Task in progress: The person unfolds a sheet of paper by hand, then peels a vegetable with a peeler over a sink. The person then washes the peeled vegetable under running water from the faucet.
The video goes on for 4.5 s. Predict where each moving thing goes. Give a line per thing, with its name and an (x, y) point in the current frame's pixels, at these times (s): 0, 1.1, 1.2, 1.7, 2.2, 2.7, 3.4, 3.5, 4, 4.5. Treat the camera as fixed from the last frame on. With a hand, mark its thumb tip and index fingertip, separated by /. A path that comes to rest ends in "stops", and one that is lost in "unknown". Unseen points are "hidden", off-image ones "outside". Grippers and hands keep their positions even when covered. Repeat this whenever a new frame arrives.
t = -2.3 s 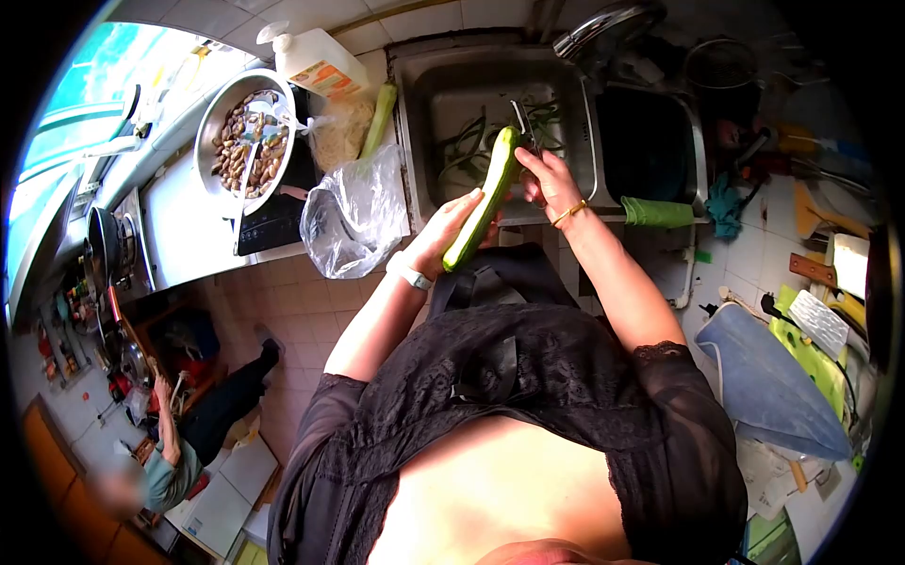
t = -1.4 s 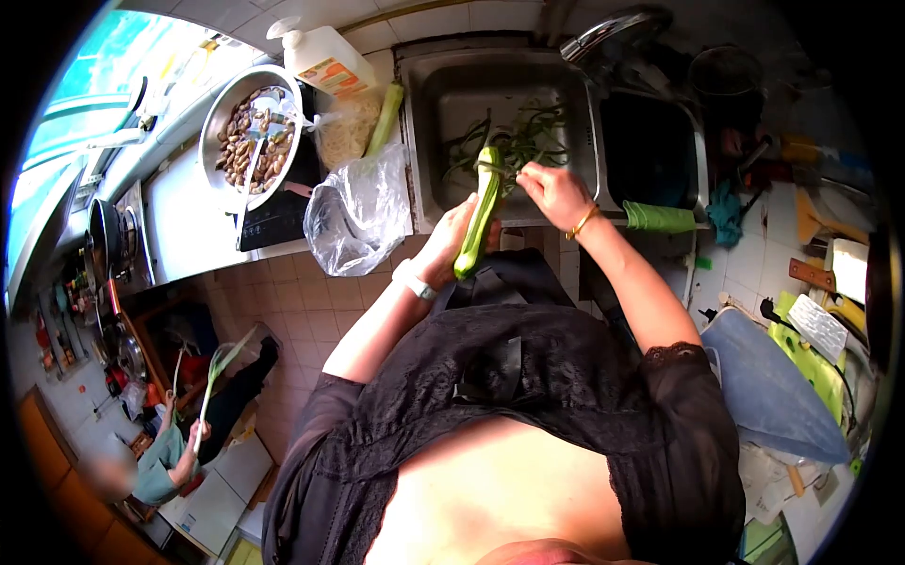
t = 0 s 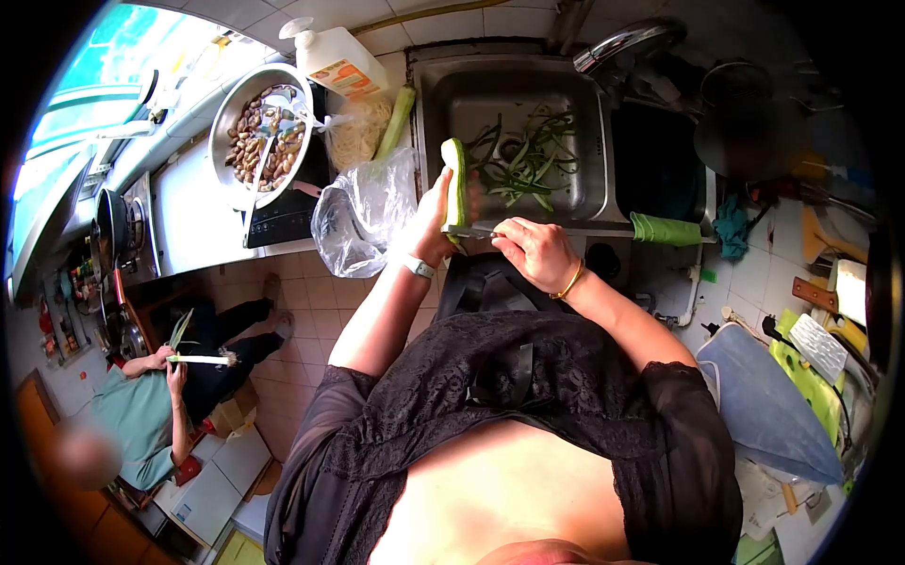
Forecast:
long green gourd: (457, 192) (470, 191) (468, 184) (475, 189) (496, 206) (474, 186) (497, 200) (500, 206) (497, 189) (492, 196)
metal vegetable peeler: (475, 232) (575, 153) (568, 151) (490, 225) (573, 173) (486, 227) (551, 142) (543, 125) (531, 171) (570, 152)
left hand: (450, 169)/(476, 175) (465, 167)/(498, 179) (464, 165)/(495, 173) (466, 167)/(495, 173) (492, 189)/(513, 201) (465, 165)/(494, 180) (485, 183)/(507, 211) (491, 188)/(511, 216) (501, 185)/(509, 181) (494, 194)/(501, 187)
right hand: (499, 243)/(502, 236) (581, 162)/(587, 169) (572, 160)/(576, 166) (517, 231)/(522, 226) (578, 184)/(587, 191) (515, 235)/(518, 229) (560, 154)/(545, 165) (561, 141)/(541, 148) (544, 174)/(548, 179) (579, 160)/(578, 165)

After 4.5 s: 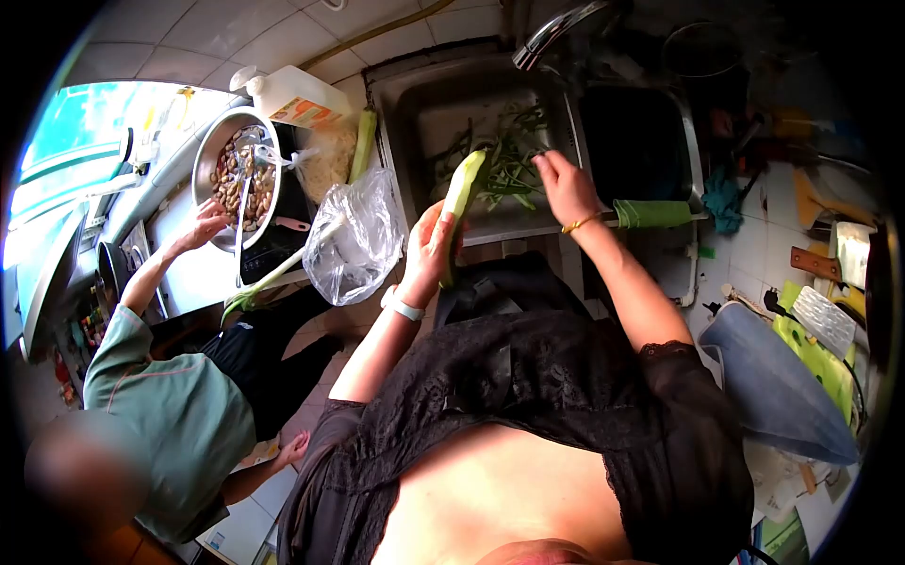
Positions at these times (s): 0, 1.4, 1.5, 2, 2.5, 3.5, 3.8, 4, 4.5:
long green gourd: (454, 212) (450, 219) (452, 220) (454, 220) (475, 226) (456, 198) (455, 150) (450, 152) (429, 172)
metal vegetable peeler: (532, 153) (474, 194) (465, 192) (507, 163) (537, 131) (504, 169) (508, 167) (498, 163) (540, 163)
left hand: (454, 211)/(463, 200) (435, 195)/(463, 201) (440, 196)/(467, 208) (435, 196)/(470, 208) (460, 208)/(493, 222) (404, 155)/(483, 178) (442, 175)/(477, 168) (478, 187)/(480, 172) (435, 191)/(450, 192)
right hand: (541, 159)/(543, 163) (493, 195)/(500, 191) (488, 201)/(493, 193) (520, 172)/(526, 171) (546, 142)/(552, 153) (518, 196)/(511, 190) (511, 191)/(503, 191) (496, 191)/(498, 191) (556, 178)/(556, 174)

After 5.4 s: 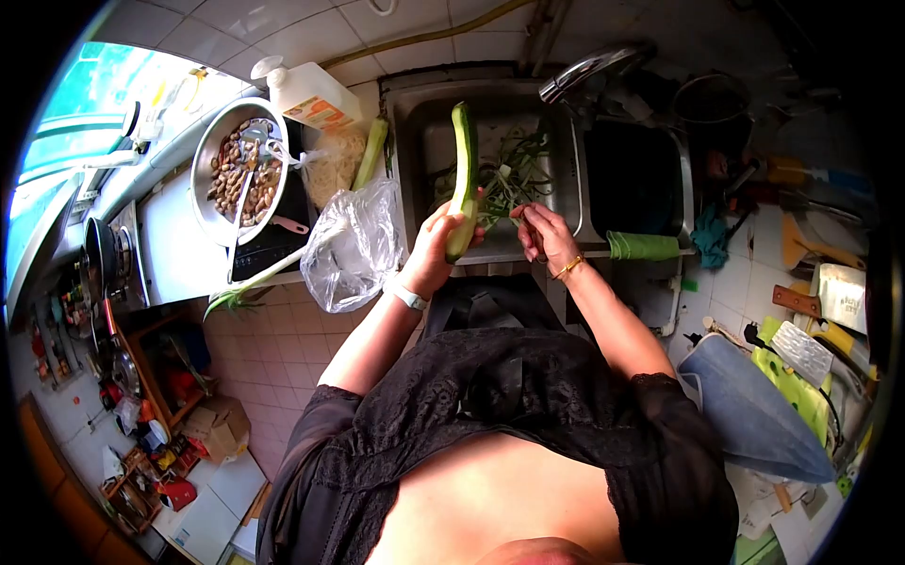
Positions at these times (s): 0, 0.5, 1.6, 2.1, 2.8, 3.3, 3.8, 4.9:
long green gourd: (467, 181) (467, 179) (471, 189) (475, 204) (472, 218) (490, 235) (490, 222) (465, 247)
metal vegetable peeler: (502, 215) (497, 216) (498, 201) (481, 217) (480, 241) (536, 167) (507, 156) (514, 185)
left hand: (462, 214)/(478, 195) (465, 218)/(475, 201) (462, 211)/(486, 200) (476, 240)/(482, 226) (460, 249)/(477, 229) (463, 264)/(493, 241) (505, 230)/(505, 213) (478, 222)/(496, 223)
right hand: (531, 207)/(515, 217) (523, 220)/(510, 229) (532, 196)/(520, 201) (508, 226)/(509, 217) (505, 250)/(505, 241) (543, 181)/(539, 187) (506, 197)/(498, 183) (533, 204)/(531, 191)

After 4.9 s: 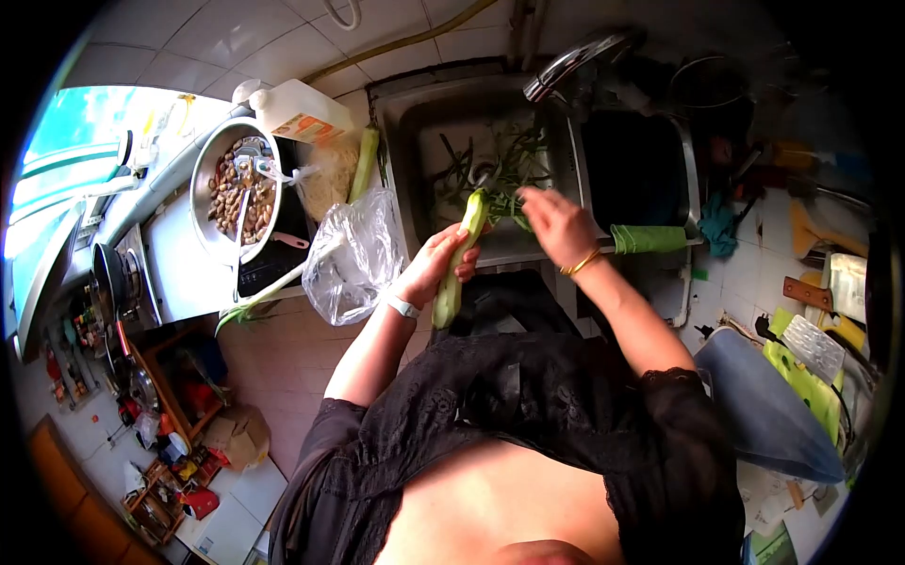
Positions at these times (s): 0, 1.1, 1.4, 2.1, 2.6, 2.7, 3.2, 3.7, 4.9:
long green gourd: (460, 257) (483, 243) (471, 252) (459, 260) (444, 241) (444, 230) (459, 218) (485, 234) (450, 231)
metal vegetable peeler: (506, 189) (492, 170) (482, 222) (483, 192) (499, 174) (490, 179) (473, 183) (480, 183) (515, 194)
left hand: (471, 230)/(490, 230) (499, 239)/(496, 220) (479, 226)/(489, 230) (452, 213)/(480, 225) (441, 199)/(459, 202) (445, 198)/(452, 196) (477, 219)/(465, 196) (494, 247)/(500, 228) (493, 226)/(496, 202)
right hand: (527, 208)/(525, 194) (497, 215)/(497, 193) (518, 231)/(517, 219) (510, 200)/(514, 194) (518, 192)/(520, 188) (513, 199)/(516, 190) (483, 213)/(492, 203) (501, 245)/(490, 210) (533, 190)/(531, 206)

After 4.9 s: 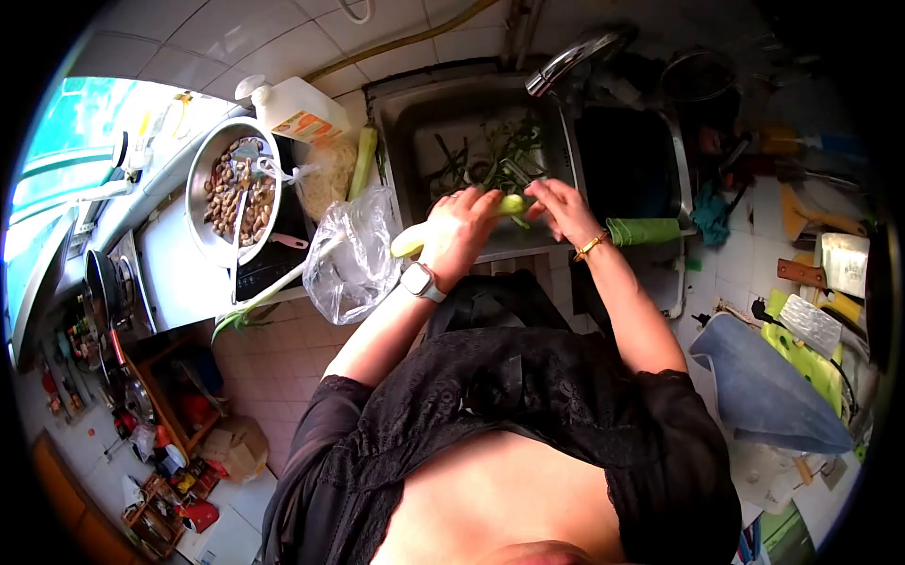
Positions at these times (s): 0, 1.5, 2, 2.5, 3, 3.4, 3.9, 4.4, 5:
long green gourd: (455, 223) (458, 180) (469, 200) (471, 230) (465, 232) (456, 236) (452, 247) (447, 251) (459, 246)
metal vegetable peeler: (518, 186) (491, 193) (529, 166) (535, 162) (520, 169) (504, 177) (525, 163) (475, 162) (493, 161)
left hand: (498, 218)/(500, 194) (477, 186)/(455, 160) (491, 212)/(465, 185) (482, 212)/(487, 204) (485, 215)/(477, 195) (458, 198)/(466, 194) (437, 191)/(466, 206) (433, 191)/(469, 214) (467, 204)/(478, 200)
right hand: (536, 182)/(533, 198) (515, 205)/(518, 200) (543, 173)/(546, 173) (548, 173)/(552, 175) (539, 181)/(540, 182) (521, 196)/(526, 195) (537, 170)/(541, 169) (492, 196)/(492, 172) (509, 182)/(506, 181)

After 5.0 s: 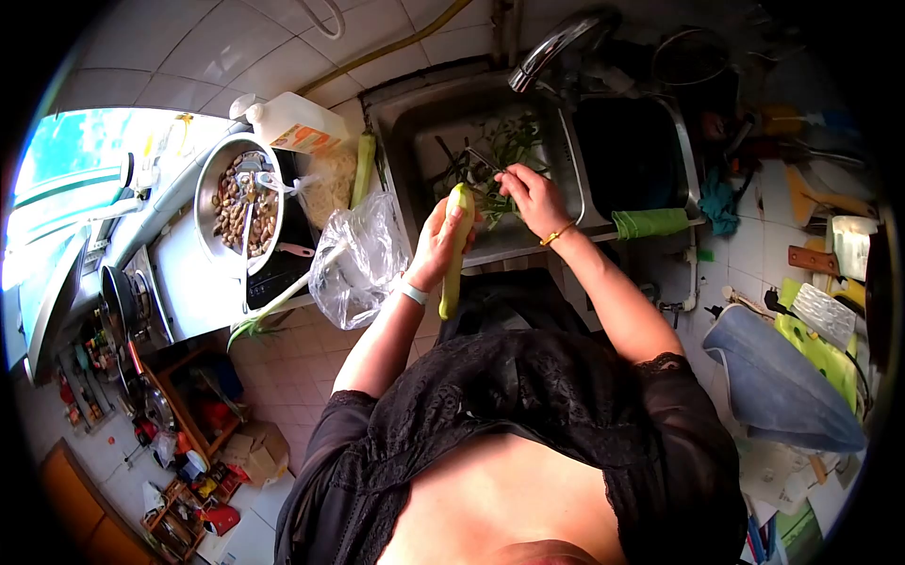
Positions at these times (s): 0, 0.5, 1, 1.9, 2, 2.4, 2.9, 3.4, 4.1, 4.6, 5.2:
long green gourd: (455, 249) (452, 247) (477, 190) (505, 117) (502, 120) (489, 145) (509, 160) (491, 204) (492, 131) (497, 137) (500, 151)
metal vegetable peeler: (485, 161) (527, 172) (547, 89) (598, 105) (572, 112) (489, 95) hidden hidden (822, 97) hidden hidden
left hand: (460, 206)/(473, 201) (448, 200)/(471, 202) (461, 147)/(485, 148) (486, 89)/(514, 95) (487, 94)/(511, 102) (487, 130)/(500, 129) (521, 148)/(523, 141) (505, 198)/(511, 192) (485, 114)/(503, 116) (497, 125)/(508, 130) (512, 174)/(513, 170)
right hand: (502, 181)/(500, 180) (535, 178)/(543, 180) (555, 99)/(560, 81) (619, 129)/(622, 118) (584, 130)/(590, 124) (500, 116)/(503, 113) (566, 146)/(562, 129) (557, 151)/(551, 145) unknown

